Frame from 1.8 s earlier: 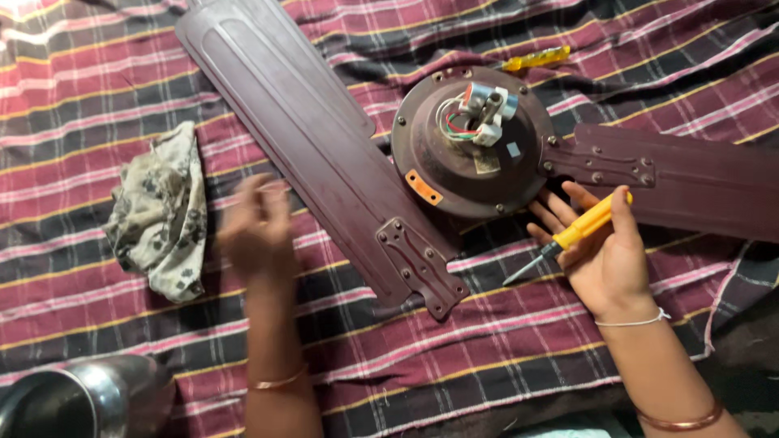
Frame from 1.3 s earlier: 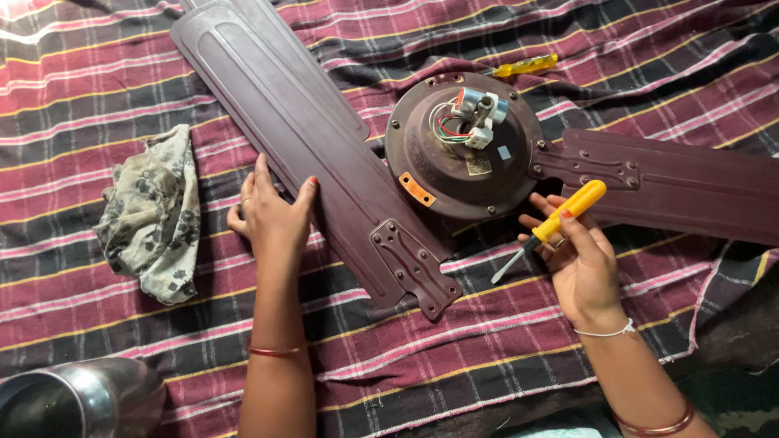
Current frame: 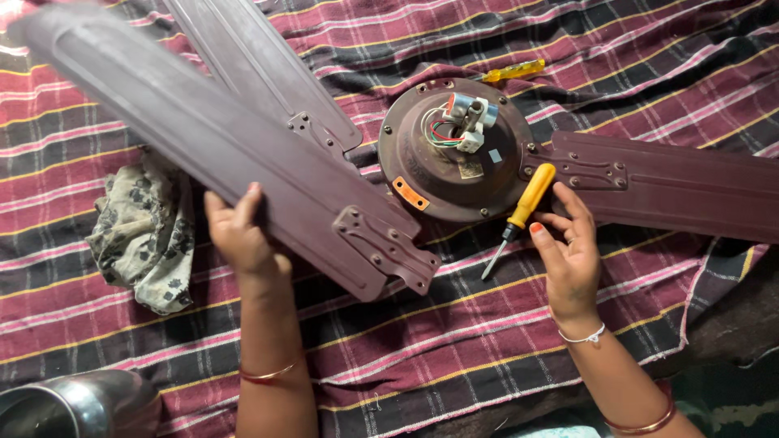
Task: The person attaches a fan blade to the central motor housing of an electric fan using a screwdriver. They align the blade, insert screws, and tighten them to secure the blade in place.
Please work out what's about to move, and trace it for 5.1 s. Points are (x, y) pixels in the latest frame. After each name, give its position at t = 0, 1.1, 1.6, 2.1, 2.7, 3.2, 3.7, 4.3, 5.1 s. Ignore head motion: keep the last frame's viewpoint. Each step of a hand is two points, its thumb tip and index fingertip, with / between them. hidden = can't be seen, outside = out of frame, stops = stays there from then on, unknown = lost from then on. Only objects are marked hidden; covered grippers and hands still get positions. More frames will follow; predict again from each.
maroon fan blade: (225, 152) (332, 138) (260, 182) (207, 154) (235, 129) (222, 176) (227, 195) (210, 209) (187, 274)
left hand: (255, 186)/(233, 169) (344, 188)/(312, 151) (269, 193)/(256, 182) (208, 202)/(141, 178) (222, 203)/(227, 166) (294, 197)/(289, 192) (306, 208)/(303, 202) (414, 321)/(421, 321) (316, 198)/(330, 200)
right hand: (536, 226)/(556, 184) (479, 262)/(480, 222) (477, 302)/(442, 276) (457, 256)/(422, 231) (463, 198)/(446, 187) (442, 203)/(424, 199) (431, 207)/(416, 203) (413, 212)/(412, 204) (373, 238)/(362, 241)

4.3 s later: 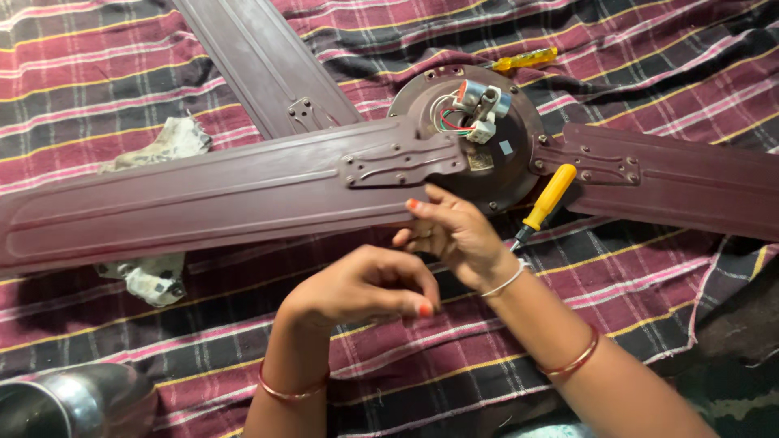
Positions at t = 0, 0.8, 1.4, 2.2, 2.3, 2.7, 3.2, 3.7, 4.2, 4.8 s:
maroon fan blade: (219, 197) (195, 264) (205, 254) (205, 254) (205, 254) (205, 254) (206, 252) (218, 253) (219, 253) (209, 245)
fan motor housing with one blade attached: (466, 139) (466, 139) (466, 139) (467, 144) (469, 145) (485, 145) (488, 144) (486, 146) (486, 146) (478, 141)
left hand: (424, 310)/(430, 311) (324, 188)/(338, 190) (372, 194)/(379, 193) (447, 219)/(432, 223) (443, 217)/(427, 222) (437, 213)/(426, 213) (373, 167)/(367, 137) (395, 180)/(383, 157) (406, 188)/(392, 164) (395, 182)/(385, 145)
right hand: (421, 203)/(419, 196) (380, 230)/(369, 233) (407, 246)/(396, 222) (587, 143)/(596, 139) (588, 154)/(596, 153) (589, 208)/(605, 192) (591, 221)/(603, 202) (590, 221)/(597, 205) (590, 216)/(599, 198) (432, 238)/(430, 190)

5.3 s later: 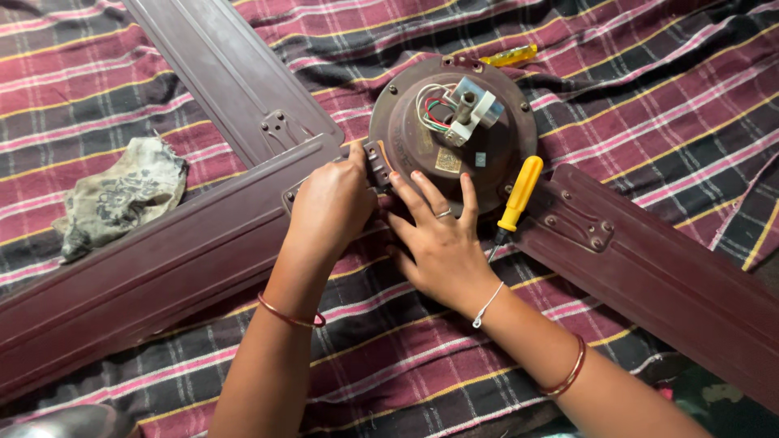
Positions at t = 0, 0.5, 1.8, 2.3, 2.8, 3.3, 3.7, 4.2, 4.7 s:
left hand: (362, 190)/(352, 141) (370, 194)/(355, 145) (372, 161)/(354, 154) (370, 152)/(372, 132) (372, 155)/(376, 137) (379, 157)/(373, 154) (382, 155)/(377, 155) (379, 156)/(368, 154) (380, 152)/(368, 154)

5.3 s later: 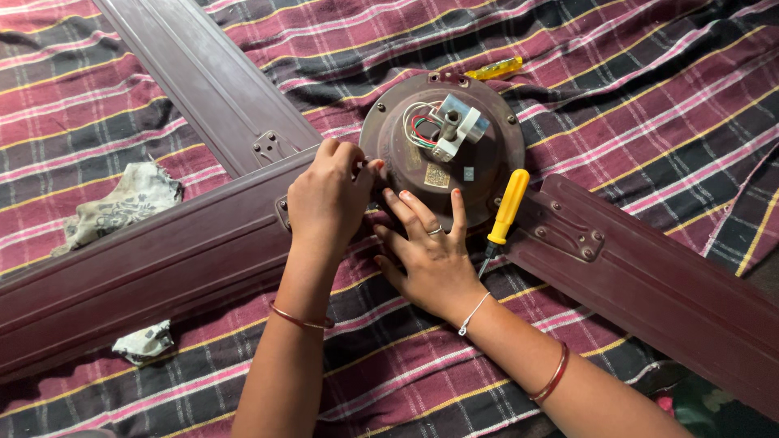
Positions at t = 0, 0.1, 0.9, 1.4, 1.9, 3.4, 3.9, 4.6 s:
small metal screw: hidden hidden hidden hidden hidden (296, 152) (332, 187) (380, 233)
left hand: (378, 162)/(358, 165) (376, 161)/(356, 164) (365, 163)/(356, 164) (347, 179)/(350, 170) (349, 180)/(353, 171) (295, 153)/(316, 154) (353, 207)/(355, 183) (378, 229)/(379, 212)
right hand: (379, 260)/(379, 231) (378, 259)/(379, 231) (378, 259)/(381, 232) (377, 259)/(381, 232) (377, 258)/(383, 233) (377, 257)/(379, 233) (384, 273)/(381, 248) (392, 291)/(386, 262)

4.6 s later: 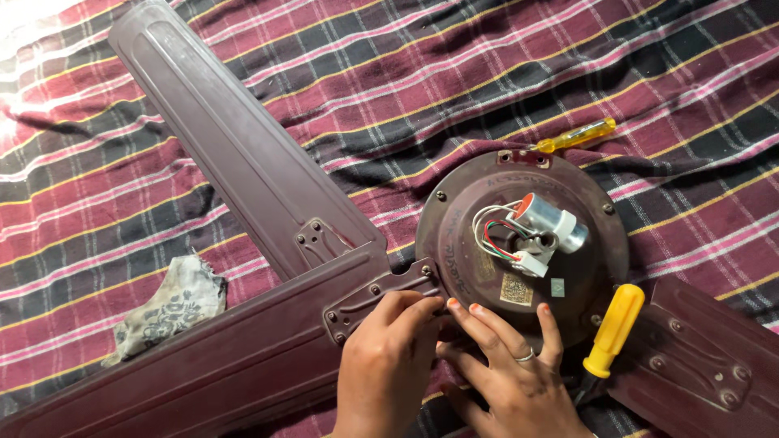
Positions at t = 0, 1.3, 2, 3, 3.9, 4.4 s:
yellow-handled screwdriver with black collar: (604, 353) (604, 353) (604, 353) (604, 353) (604, 353) (600, 308)
small metal screw: (439, 311) (437, 308) (435, 307) (434, 304) (424, 302) (424, 302)
left hand: (435, 324)/(436, 303) (429, 319)/(437, 298) (429, 318)/(434, 297) (431, 305)/(431, 294) (541, 339)/(522, 316) (590, 330)/(578, 327)
right hand: (454, 390)/(447, 354) (448, 389)/(443, 354) (449, 389)/(441, 348) (448, 386)/(441, 346) (442, 377)/(440, 338) (440, 389)/(432, 348)

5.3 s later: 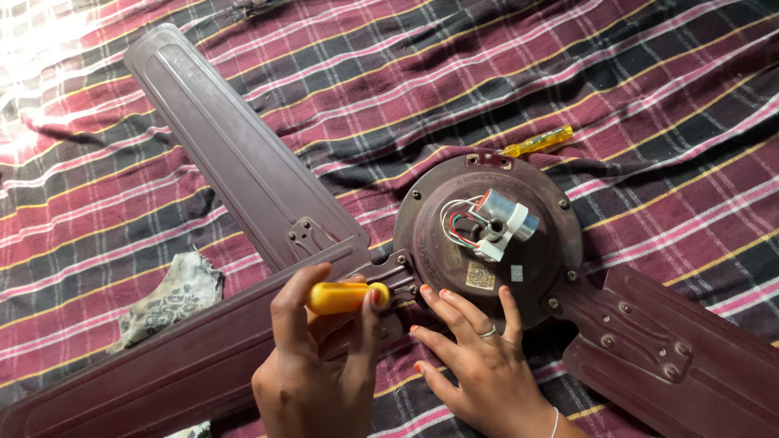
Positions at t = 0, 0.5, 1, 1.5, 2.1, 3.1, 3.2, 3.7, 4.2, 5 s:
yellow-handled screwdriver with black collar: (359, 297) (370, 306) (355, 300) (370, 304) (382, 328) (364, 317) (359, 312) (368, 309) (368, 312) (377, 326)
left hand: (371, 299)/(323, 266) (387, 306)/(347, 283) (358, 300)/(322, 277) (376, 305)/(338, 283) (398, 330)/(402, 303) (352, 284)/(348, 308) (341, 280)/(340, 306) (358, 279)/(354, 293) (354, 278)/(353, 294) (387, 298)/(373, 300)

